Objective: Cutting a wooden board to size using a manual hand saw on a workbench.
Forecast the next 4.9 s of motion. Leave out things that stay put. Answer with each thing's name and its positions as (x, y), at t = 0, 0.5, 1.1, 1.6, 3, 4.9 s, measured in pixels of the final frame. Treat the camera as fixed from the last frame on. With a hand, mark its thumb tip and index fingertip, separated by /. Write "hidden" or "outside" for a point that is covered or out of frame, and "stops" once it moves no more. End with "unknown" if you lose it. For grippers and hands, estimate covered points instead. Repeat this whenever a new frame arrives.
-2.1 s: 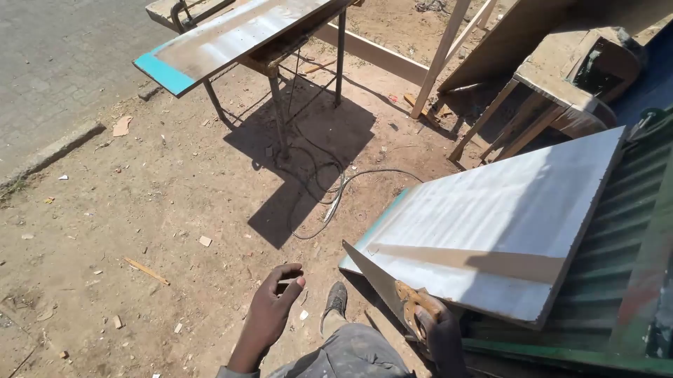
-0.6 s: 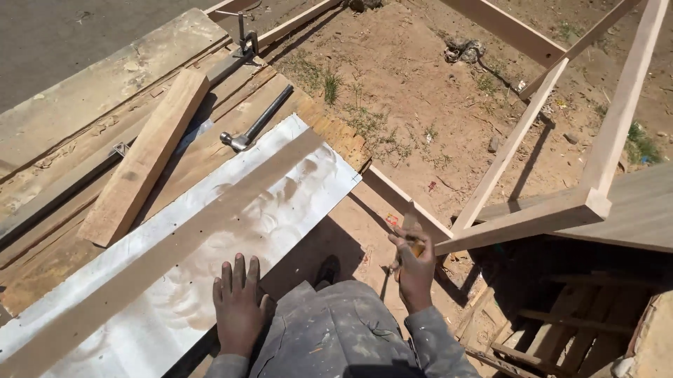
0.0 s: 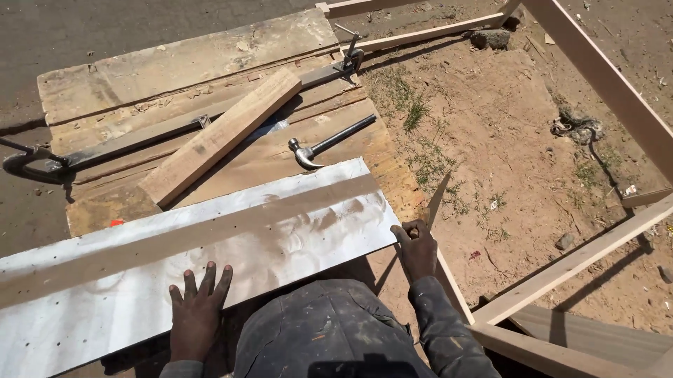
hand saw with wooden handle: (431, 212) (423, 239) (407, 319) (445, 270) (437, 205) (508, 149)
long white board with brown stripe and turquoise end: (131, 278) (116, 258) (105, 264) (137, 279) (174, 330) (265, 283)
left hand: (213, 305)/(227, 268) (147, 296)/(187, 252) (123, 301)/(170, 270) (181, 300)/(213, 266) (191, 329)/(244, 285) (442, 211)/(428, 209)
right hand: (395, 228)/(402, 232) (405, 211)/(417, 217) (403, 275)/(411, 284) (438, 234)/(434, 240) (450, 205)/(449, 213) (497, 176)/(501, 163)

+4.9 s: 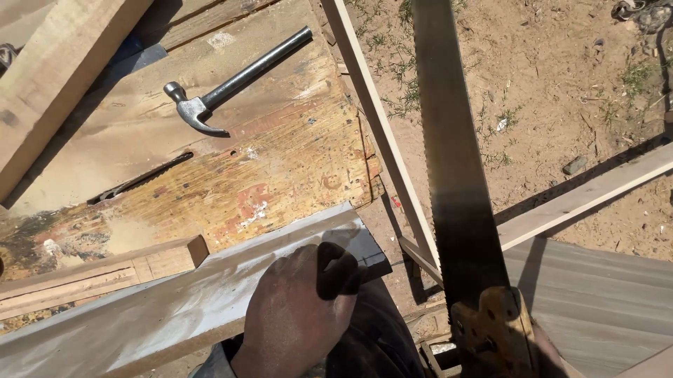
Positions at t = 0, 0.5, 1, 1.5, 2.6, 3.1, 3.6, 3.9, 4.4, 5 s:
hand saw with wooden handle: (468, 226) (416, 254) (377, 275) outside outside outside outside outside outside outside
long white board with brown stripe and turquoise end: (126, 331) (132, 306) outside outside outside outside outside (85, 376) outside outside
left hand: (352, 277)/(335, 262) (347, 271)/(337, 253) (351, 254)/(342, 253) (337, 261)/(343, 245) (369, 276)/(347, 269) (366, 266)/(343, 264) (334, 275)/(293, 257) (313, 235)/(275, 229) (315, 244)/(286, 242) (309, 240)/(288, 248)

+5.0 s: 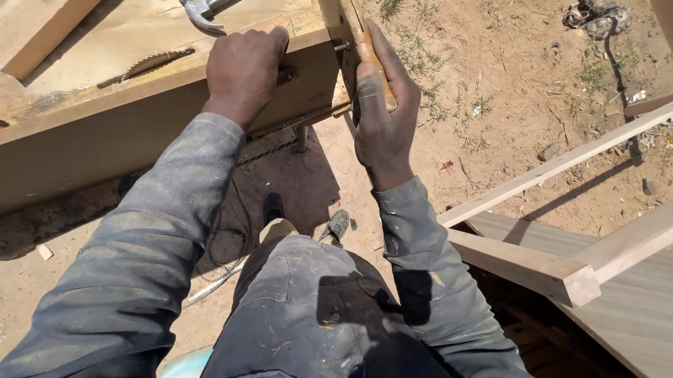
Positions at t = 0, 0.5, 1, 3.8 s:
hand saw with wooden handle: (347, 26) (343, 62) (365, 129) hidden
long white board with brown stripe and turquoise end: (89, 149) (99, 150) (90, 132) (137, 122)
left hand: (286, 66)/(268, 58) (280, 63)/(262, 55) (276, 60)/(260, 46) (276, 77)/(269, 72)
right hand: (365, 82)/(368, 37) (371, 117)/(378, 76) (398, 217)/(409, 177) unknown

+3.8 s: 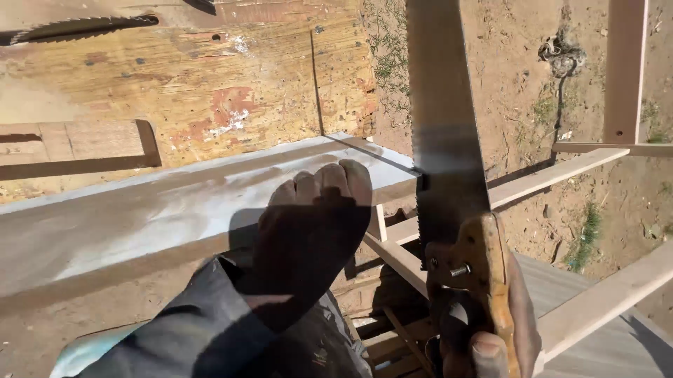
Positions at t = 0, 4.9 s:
long white board with brown stripe and turquoise end: (116, 236) outside
left hand: (353, 178)/(342, 165) (208, 116)/(216, 101)

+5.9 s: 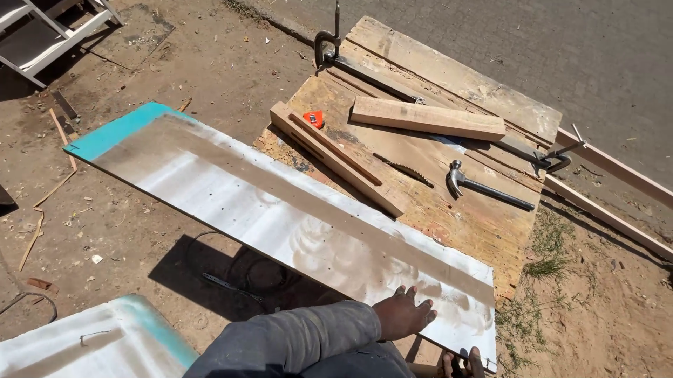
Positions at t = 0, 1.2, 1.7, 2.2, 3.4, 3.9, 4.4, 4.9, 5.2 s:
hand saw with wooden handle: (447, 363) (415, 372) (487, 361) outside (492, 368) (509, 341) (545, 349) (506, 363) (490, 344)
long white board with brown stripe and turquoise end: (289, 223) (344, 239) (423, 311) (356, 349) (362, 352) (398, 305) (409, 267) (397, 285) (396, 287)
left hand: (413, 322)/(434, 310) (457, 255)/(446, 209) (416, 258)/(394, 232) (307, 259)/(299, 264) (318, 310)/(320, 271) (466, 304)/(444, 277) (480, 243)/(477, 236) (501, 252)/(478, 243) (503, 242)/(484, 233)
right hand: (474, 345)/(448, 360) (444, 356)/outside outside outside outside (473, 374)/(499, 355) outside outside outside

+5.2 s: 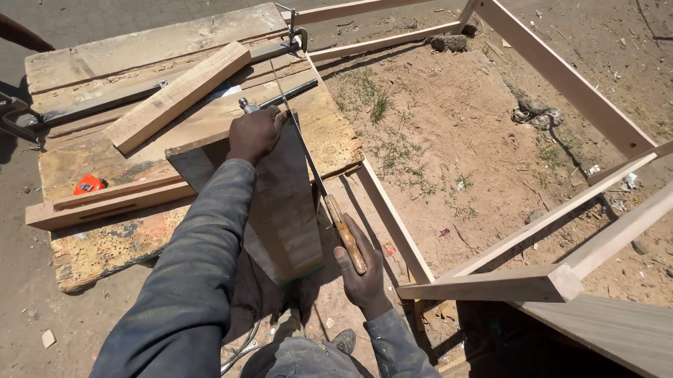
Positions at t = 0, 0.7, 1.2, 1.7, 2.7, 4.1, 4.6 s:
hand saw with wooden handle: (313, 170) (308, 147) (304, 138) (302, 137) (304, 154) hidden (306, 164)
long white board with brown stripe and turquoise end: (271, 210) (265, 199) (268, 198) (267, 196) (269, 198) hidden (308, 184)
right hand: (337, 249)/(345, 215) (337, 224)/(341, 193) (328, 207)/(332, 178) (334, 203)/(333, 174) (339, 227)/(342, 199) unknown

